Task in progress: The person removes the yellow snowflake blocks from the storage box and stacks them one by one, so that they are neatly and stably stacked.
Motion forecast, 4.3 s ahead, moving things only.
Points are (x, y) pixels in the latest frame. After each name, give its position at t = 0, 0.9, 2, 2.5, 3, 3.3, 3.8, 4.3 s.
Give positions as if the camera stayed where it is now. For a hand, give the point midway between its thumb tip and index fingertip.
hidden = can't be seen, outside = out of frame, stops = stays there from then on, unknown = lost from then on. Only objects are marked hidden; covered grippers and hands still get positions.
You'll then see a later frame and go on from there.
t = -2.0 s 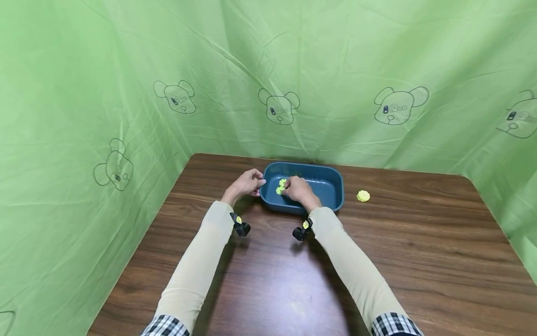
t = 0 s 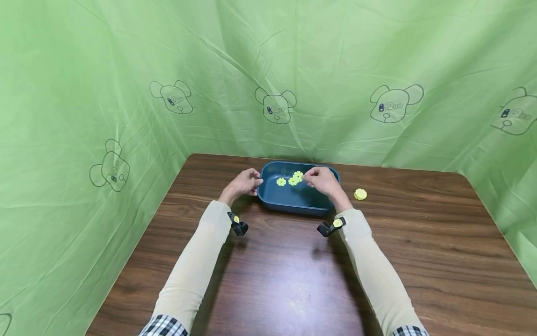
yellow snowflake block: (298, 175) (332, 172) (361, 190) stops
right hand: (303, 177) (339, 173) (367, 192) (368, 195) (369, 194) (371, 187) (359, 177) (336, 170)

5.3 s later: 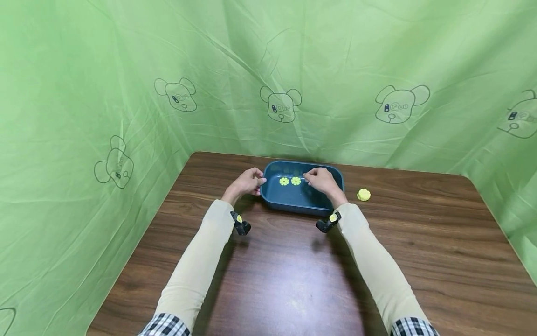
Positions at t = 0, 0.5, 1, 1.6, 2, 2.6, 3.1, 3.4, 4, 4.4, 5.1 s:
yellow snowflake block: (296, 181) (296, 181) (295, 181) (297, 191) (297, 188) (303, 181) (314, 178) (325, 177) (342, 180) (352, 183) (364, 191)
right hand: (304, 176) (298, 177) (295, 179) (300, 191) (303, 190) (308, 182) (320, 178) (330, 178) (349, 181) (359, 184) (370, 192)

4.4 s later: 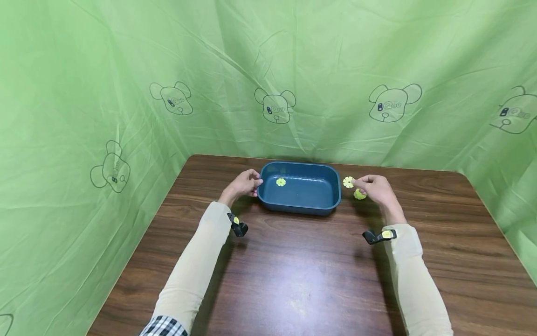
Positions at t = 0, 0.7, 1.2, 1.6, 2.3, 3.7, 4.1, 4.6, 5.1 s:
yellow snowflake block: (348, 182) (360, 189) stops
right hand: (354, 183) (366, 191) (368, 193) (370, 187) (354, 176) (293, 178) (286, 181) (280, 180) (283, 185)

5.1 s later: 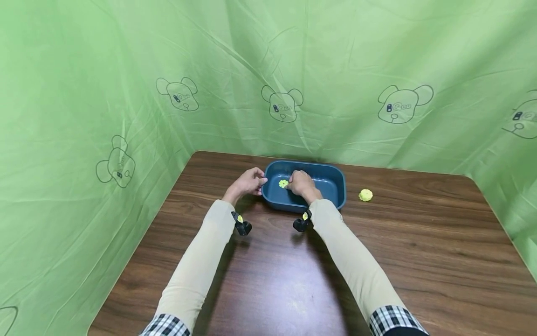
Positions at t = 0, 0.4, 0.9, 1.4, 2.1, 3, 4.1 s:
yellow snowflake block: (284, 184) (284, 185) (285, 186) (290, 182) (306, 175) (344, 177) (367, 193)
right hand: (287, 185) (285, 186) (288, 189) (294, 183) (311, 177) (351, 180) (374, 195)

